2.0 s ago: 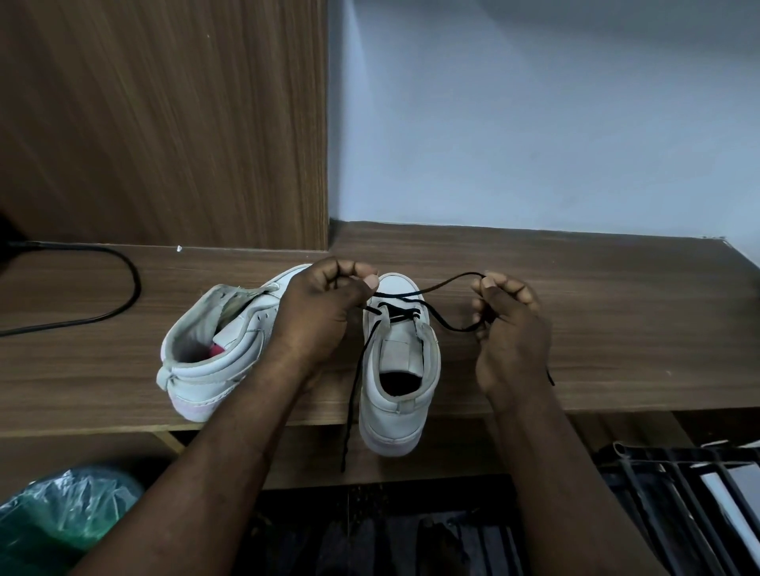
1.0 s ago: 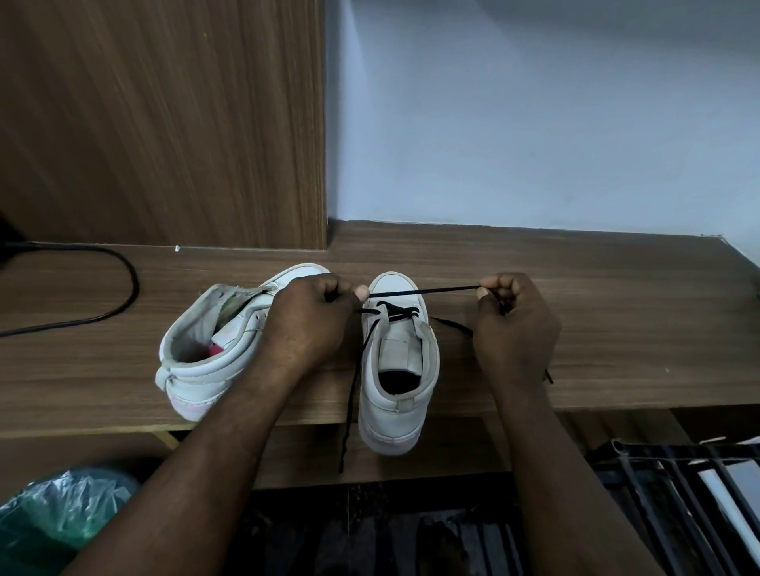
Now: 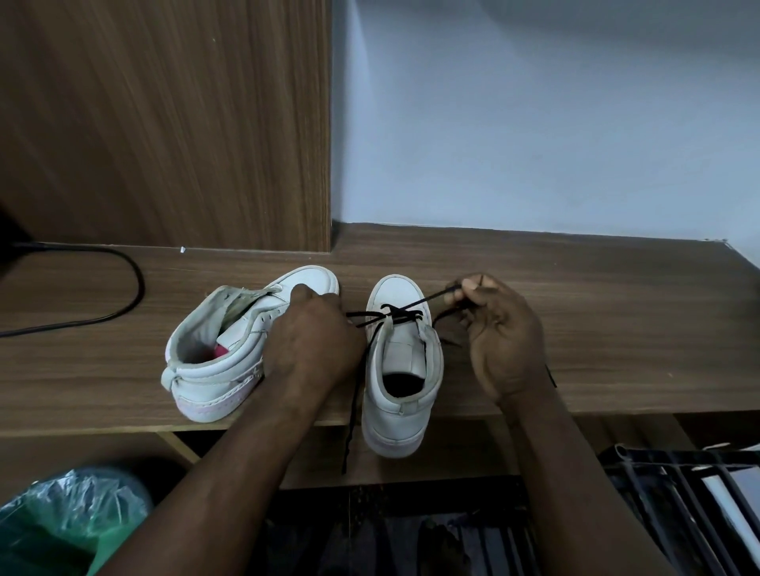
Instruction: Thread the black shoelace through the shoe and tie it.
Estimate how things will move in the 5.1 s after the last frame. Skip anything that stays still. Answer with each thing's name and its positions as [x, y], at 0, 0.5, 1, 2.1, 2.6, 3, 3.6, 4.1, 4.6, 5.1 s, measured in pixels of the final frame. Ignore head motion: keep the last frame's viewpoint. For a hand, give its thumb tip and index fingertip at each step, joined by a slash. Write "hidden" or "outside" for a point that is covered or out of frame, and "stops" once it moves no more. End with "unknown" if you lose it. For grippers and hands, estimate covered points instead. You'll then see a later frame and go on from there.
black shoelace: [401, 312] [405, 311] [404, 308] [402, 312] [411, 313] [423, 315] [426, 316] [421, 323] stops
left hand: [348, 319]/[340, 318] [385, 287]/[390, 295] [380, 285]/[390, 281] [400, 291]/[399, 304] [402, 299]/[401, 309] [418, 308]/[416, 320] [419, 305]/[413, 321] [413, 308]/[413, 323] [419, 306]/[419, 326] [417, 308]/[410, 304]
right hand: [464, 284]/[450, 293] [424, 290]/[418, 304] [432, 289]/[426, 306] [415, 303]/[413, 298] [428, 317]/[426, 326] [447, 324]/[458, 347] [451, 326]/[441, 337] [442, 306]/[432, 327] [435, 313]/[421, 326] [426, 313]/[422, 324]

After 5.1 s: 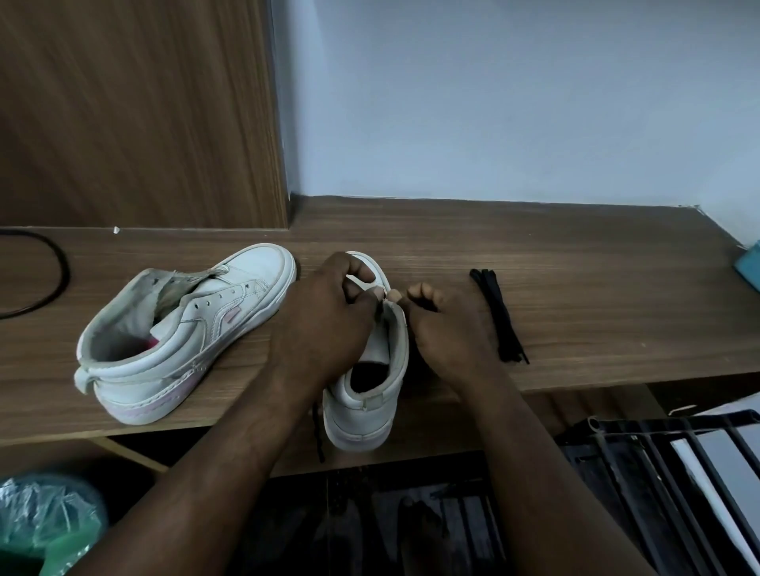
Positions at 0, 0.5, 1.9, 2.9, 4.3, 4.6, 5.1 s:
black shoelace: [382, 304] [368, 295] [349, 296] [355, 297] [346, 299] [350, 301] [355, 302]
left hand: [377, 287]/[369, 282] [356, 269]/[349, 258] [355, 257]/[342, 231] [353, 285]/[348, 266] [348, 285]/[344, 293] [352, 285]/[339, 291] [373, 298]/[353, 306]
right hand: [387, 291]/[383, 304] [398, 302]/[405, 315] [395, 304]/[392, 313] [419, 316]/[423, 329] [390, 296]/[385, 303] [392, 301]/[389, 310] [390, 296]/[386, 311]

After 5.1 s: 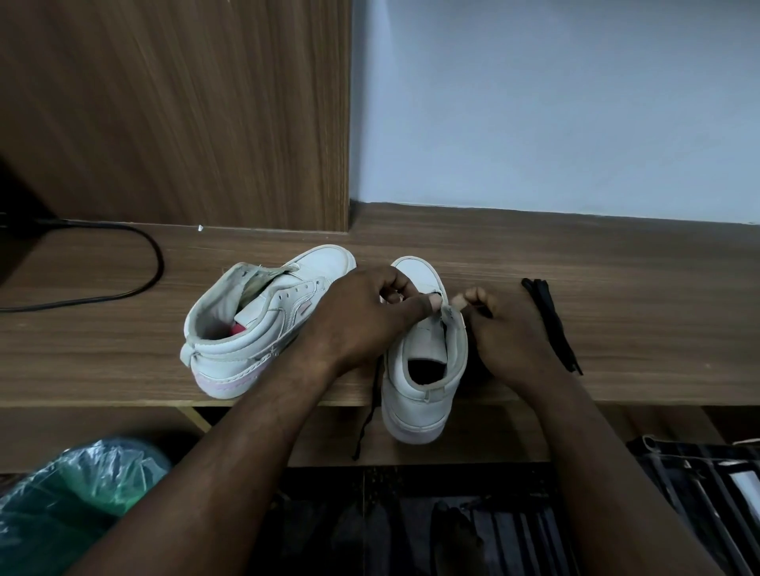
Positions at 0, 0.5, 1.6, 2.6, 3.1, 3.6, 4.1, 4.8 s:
left hand: [439, 298]/[417, 305] [412, 315]/[401, 293] [444, 357]/[421, 322] [419, 330]/[411, 289] [415, 324]/[395, 303] [396, 292]/[393, 315] [383, 303]/[380, 322] [387, 280]/[386, 290]
right hand: [450, 298]/[445, 313] [444, 316]/[438, 297] [450, 317]/[437, 288] [443, 303]/[437, 295] [441, 293]/[440, 285] [466, 298]/[450, 297] [461, 309]/[454, 326] [490, 276]/[485, 271]

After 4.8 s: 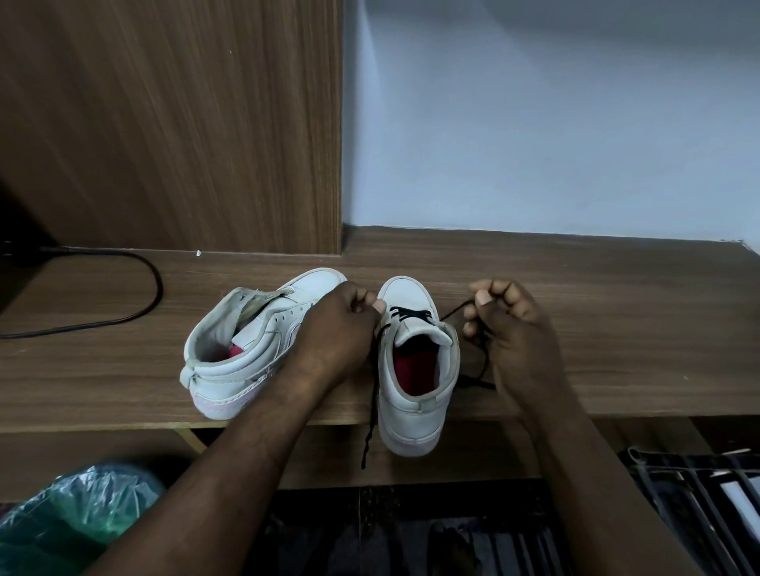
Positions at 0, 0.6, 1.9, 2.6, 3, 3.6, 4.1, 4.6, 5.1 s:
black shoelace: [423, 315] [451, 288] [460, 282] [430, 275] [439, 308] [410, 313] [392, 309] stops
left hand: [380, 300]/[379, 310] [444, 272]/[456, 296] [439, 277]/[443, 290] [388, 267]/[391, 288] [397, 292]/[386, 299] [379, 309]/[368, 340] [369, 314]/[374, 336] [391, 304]/[388, 328] [375, 317]/[385, 326]
right hand: [475, 295]/[470, 290] [481, 266]/[481, 254] [473, 277]/[485, 269] [498, 279]/[493, 240] [538, 266]/[527, 263] [417, 312]/[410, 318] [397, 320]/[395, 326] stops

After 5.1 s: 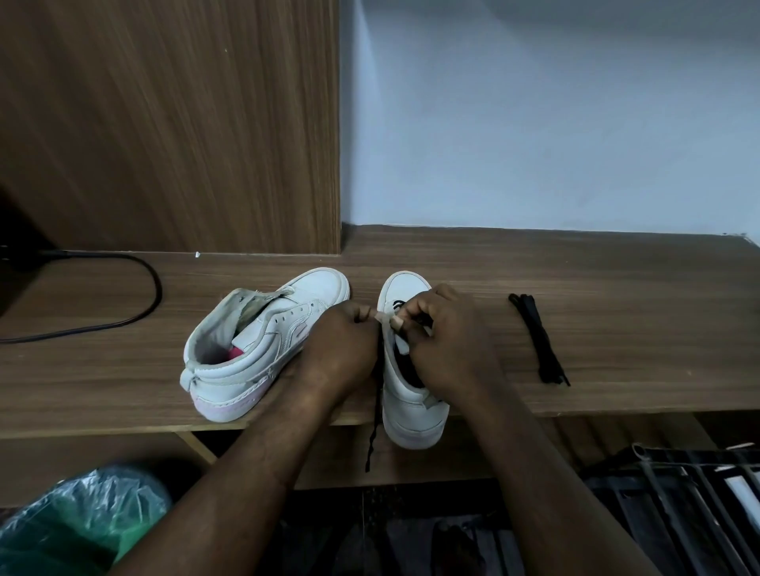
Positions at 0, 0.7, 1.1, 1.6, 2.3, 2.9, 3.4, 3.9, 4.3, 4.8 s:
black shoelace: [398, 309] [400, 307] [395, 311] [391, 318] [404, 313] [410, 310] stops
left hand: [377, 318]/[387, 327] [382, 312]/[388, 331] [370, 295]/[368, 322] [355, 350]/[350, 354] [366, 340]/[362, 353] [386, 309]/[384, 334] [388, 316]/[388, 337] [360, 336]/[363, 346] [386, 321]/[384, 334] [357, 364]/[360, 369]
right hand: [395, 317]/[397, 326] [396, 312]/[404, 325] [406, 308]/[404, 324] [407, 303]/[414, 328] [415, 297]/[421, 319] [432, 277]/[426, 306] [438, 272]/[426, 303] [464, 269]/[443, 285] [453, 280]/[441, 289] [436, 295]/[433, 288]

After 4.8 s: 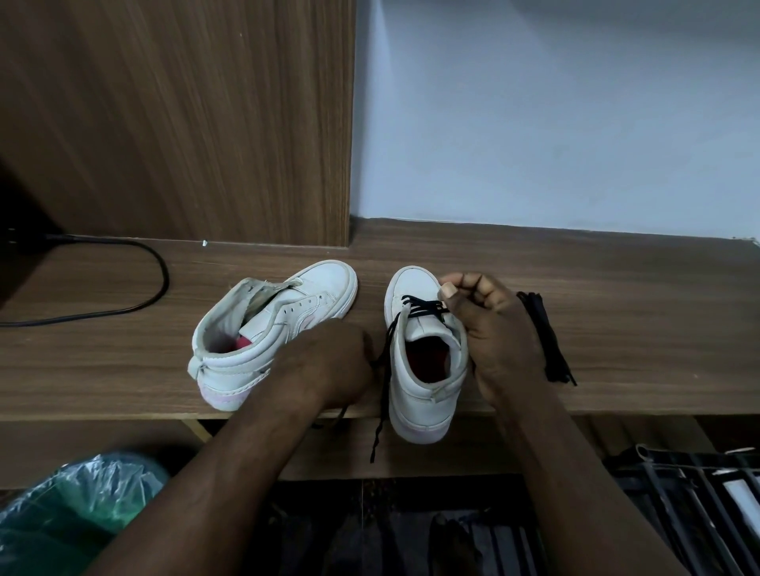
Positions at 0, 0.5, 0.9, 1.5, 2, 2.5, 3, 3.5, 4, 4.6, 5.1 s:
black shoelace: [420, 306] [416, 307] [414, 306] [415, 306] [405, 310] [401, 313] [383, 327] [445, 298] [492, 295] [495, 284] [486, 289]
left hand: [362, 358]/[364, 363] [392, 326]/[385, 334] [375, 344]/[373, 353] [390, 321]/[388, 333] [369, 302]/[372, 315] [387, 290]/[384, 282] [409, 268]/[410, 251] [380, 271]/[371, 272] [439, 291]/[446, 285] [435, 279]/[442, 288] [429, 276]/[429, 269]
right hand: [444, 291]/[441, 283] [437, 313]/[437, 309] [440, 312]/[434, 305] [440, 307]/[433, 299] [441, 310]/[427, 299] [445, 312]/[420, 299] [406, 290]/[407, 287] [543, 281]/[536, 282] [584, 287]/[578, 282] [580, 291]/[574, 287] [575, 302]/[570, 296]

